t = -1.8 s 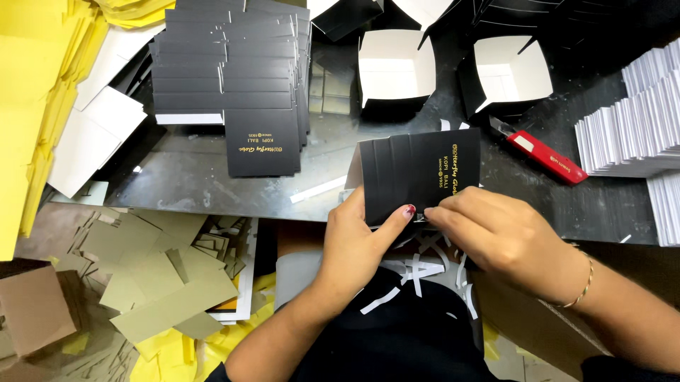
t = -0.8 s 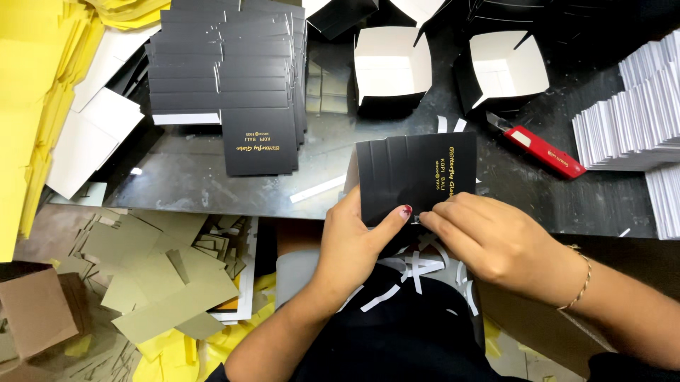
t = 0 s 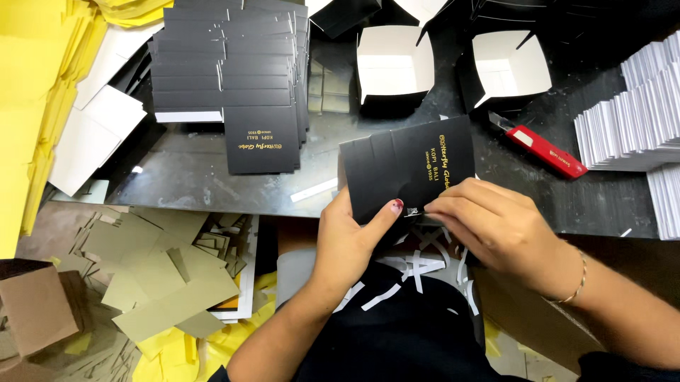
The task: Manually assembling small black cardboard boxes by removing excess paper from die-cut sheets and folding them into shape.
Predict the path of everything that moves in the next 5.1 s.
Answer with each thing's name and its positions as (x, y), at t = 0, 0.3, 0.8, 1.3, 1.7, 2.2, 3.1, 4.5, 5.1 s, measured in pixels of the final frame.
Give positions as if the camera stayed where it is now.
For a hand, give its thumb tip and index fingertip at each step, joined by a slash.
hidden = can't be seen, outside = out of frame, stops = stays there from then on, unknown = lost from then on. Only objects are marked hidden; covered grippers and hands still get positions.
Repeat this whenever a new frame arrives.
black cardboard box with gold lettering: (409, 172) (400, 166) (385, 182) (387, 187) (386, 189) (386, 197) (397, 221) (386, 201) (372, 181)
left hand: (400, 201)/(387, 186) (403, 206)/(386, 187) (390, 231)/(371, 196) (393, 233)/(376, 200) (395, 233)/(382, 198) (396, 234)/(375, 201) (408, 224)/(415, 208) (398, 221)/(368, 196) (383, 213)/(364, 191)
right hand: (434, 211)/(430, 210) (418, 210)/(420, 205) (413, 223)/(420, 218) (415, 223)/(419, 227) (418, 221)/(427, 216) (412, 219)/(418, 222) (420, 216)/(425, 221) (418, 215)/(416, 217) (419, 217)/(413, 213)

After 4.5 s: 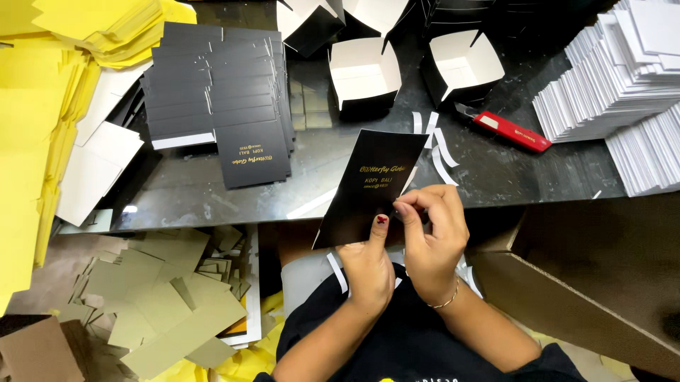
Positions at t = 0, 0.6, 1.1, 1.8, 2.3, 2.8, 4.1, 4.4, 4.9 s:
black cardboard box with gold lettering: (372, 191) (357, 176) (363, 184) (358, 175) (375, 193) (357, 165) (366, 183) (371, 185) (369, 187)
left hand: (386, 209)/(356, 191) (371, 204)/(351, 187) (381, 211)/(361, 198) (376, 210)/(363, 202) (389, 211)/(369, 208) (371, 192)/(347, 178) (378, 206)/(351, 182) (383, 207)/(354, 182) (384, 208)/(355, 186)
right hand: (401, 196)/(400, 199) (402, 198)/(397, 197) (392, 193)/(389, 194) (391, 195)/(389, 196) (396, 201)/(396, 200) (426, 198)/(406, 196) (395, 215)/(391, 212) (394, 222)/(396, 218) (396, 213)/(400, 216)

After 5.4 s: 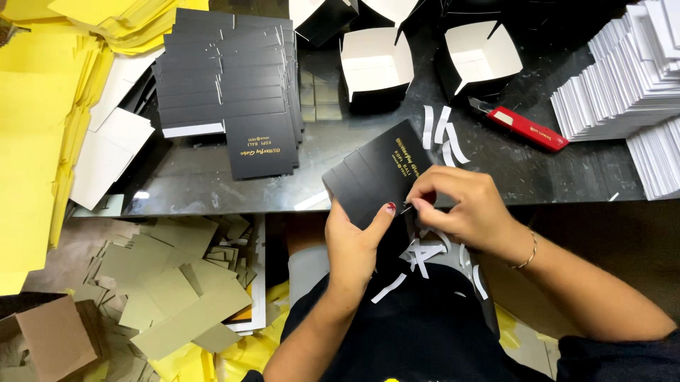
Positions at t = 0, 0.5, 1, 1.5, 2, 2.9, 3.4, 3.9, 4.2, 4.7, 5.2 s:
black cardboard box with gold lettering: (379, 177) (366, 170) (383, 149) (376, 145) (380, 143) (383, 148) (369, 133) (375, 134) stops
left hand: (394, 203)/(367, 182) (362, 188)/(341, 167) (357, 141)/(364, 136) (349, 146)/(342, 122) (421, 196)/(367, 135) (368, 158)/(350, 143) (368, 137)/(358, 149) (348, 163)/(360, 148) (351, 182)/(364, 163) (365, 178)/(364, 168) (362, 172)/(363, 169)
right hand: (411, 196)/(413, 201) (442, 159)/(453, 168) (486, 118)/(478, 130) (423, 136)/(430, 140) (445, 133)/(451, 114) (416, 145)/(422, 125) (381, 135)/(383, 130) (391, 136)/(390, 140) (415, 138)/(398, 139) (423, 194)/(402, 148) (405, 160)/(402, 148)

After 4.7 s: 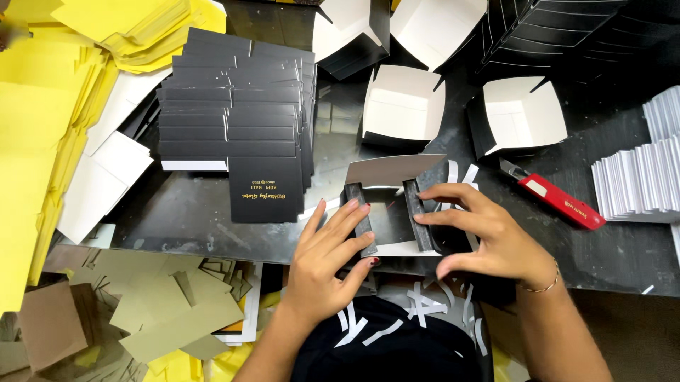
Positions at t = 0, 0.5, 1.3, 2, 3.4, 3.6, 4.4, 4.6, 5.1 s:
black cardboard box with gold lettering: (391, 207) (391, 202) (388, 206) (396, 201) (396, 212) (393, 215) (397, 222) stops
left hand: (373, 253)/(374, 243) (370, 243)/(372, 241) (370, 242)/(339, 234) (403, 262)/(349, 158) (396, 255)/(357, 193) (396, 257)/(357, 195) (397, 266)/(362, 188) (396, 253)/(368, 173) (373, 176)/(386, 181)
right hand: (435, 277)/(419, 220) (420, 232)/(418, 218) (424, 232)/(440, 226) (421, 157)/(391, 141) (417, 241)/(391, 233) (415, 247)/(388, 240) (423, 275)/(386, 242) (422, 278)/(391, 247) (417, 272)/(391, 249)

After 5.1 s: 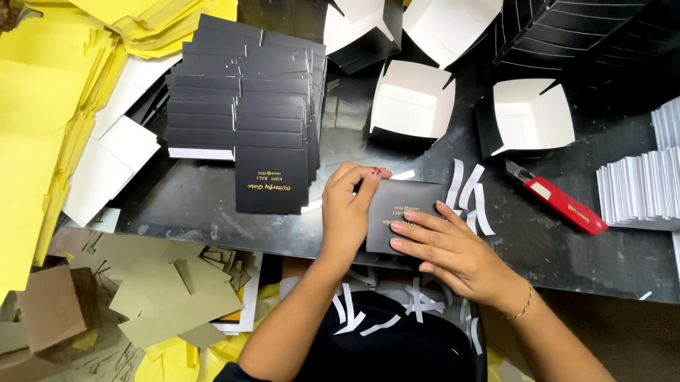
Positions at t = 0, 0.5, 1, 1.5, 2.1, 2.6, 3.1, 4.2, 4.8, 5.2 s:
black cardboard box with gold lettering: (404, 218) (403, 217) (411, 219) (417, 119) (405, 24) stops
black cardboard box with gold lettering: (261, 170) (261, 170) (261, 170) (261, 170) (260, 154) (442, 194) (464, 274) (369, 236) (401, 263) (391, 268)
red utility knife: (559, 199) (559, 199) (559, 199) (559, 199) (559, 199) (559, 199) (559, 199) (559, 199) (505, 290) (497, 293)
white tape backing strip: hidden hidden hidden hidden hidden hidden hidden (340, 241) (409, 262) (407, 273)
left hand: (377, 170)/(390, 176) (377, 182)/(382, 177) (369, 188)/(379, 172) (331, 180)/(300, 133) (298, 206)/(227, 160) (403, 305)/(455, 284) (427, 326)/(432, 262) (383, 285)/(380, 247) (403, 282)/(411, 250) (397, 293)/(407, 263)
right hand: (417, 267)/(392, 244) (415, 268)/(392, 244) (412, 255)/(432, 200) (471, 103)/(456, 76) (451, 186)/(447, 154) (446, 221)/(488, 161) (493, 279)/(483, 275) (528, 192)/(540, 170) (456, 260)/(450, 276) (443, 265)/(466, 294)

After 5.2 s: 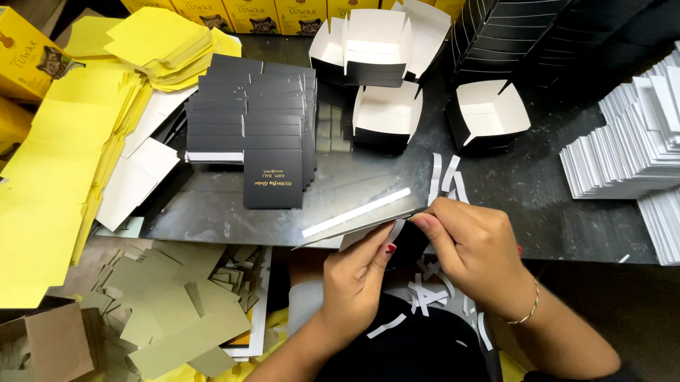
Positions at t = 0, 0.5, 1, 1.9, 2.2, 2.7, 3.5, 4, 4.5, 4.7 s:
black cardboard box with gold lettering: (382, 231) (391, 234) (374, 216) (388, 201) (400, 245) (389, 229) (392, 214) (395, 165) (387, 168) (385, 164)
red utility knife: (467, 231) (484, 227) (473, 262) (470, 254) (479, 257) (496, 262) (452, 257) (529, 190) (523, 179) (523, 179)
white tape backing strip: (395, 230) (400, 242) (400, 317) hidden hidden hidden hidden hidden hidden hidden
left hand: (388, 247)/(395, 223) (405, 276)/(397, 213) (364, 232)/(375, 216) (378, 248)/(391, 229) (395, 264)/(402, 234) (384, 254)/(398, 242) (361, 201)/(380, 197) (368, 229)/(380, 222) (357, 219)/(376, 211) (359, 208)/(379, 200)
right hand: (422, 215)/(446, 241) (409, 227)/(443, 236) (394, 282)/(426, 276) (381, 266)/(415, 267) (438, 229)/(439, 242) (406, 242)/(436, 247) (386, 290)/(403, 283) (473, 184)/(478, 172) (415, 163)/(405, 154) (410, 170)/(404, 169)

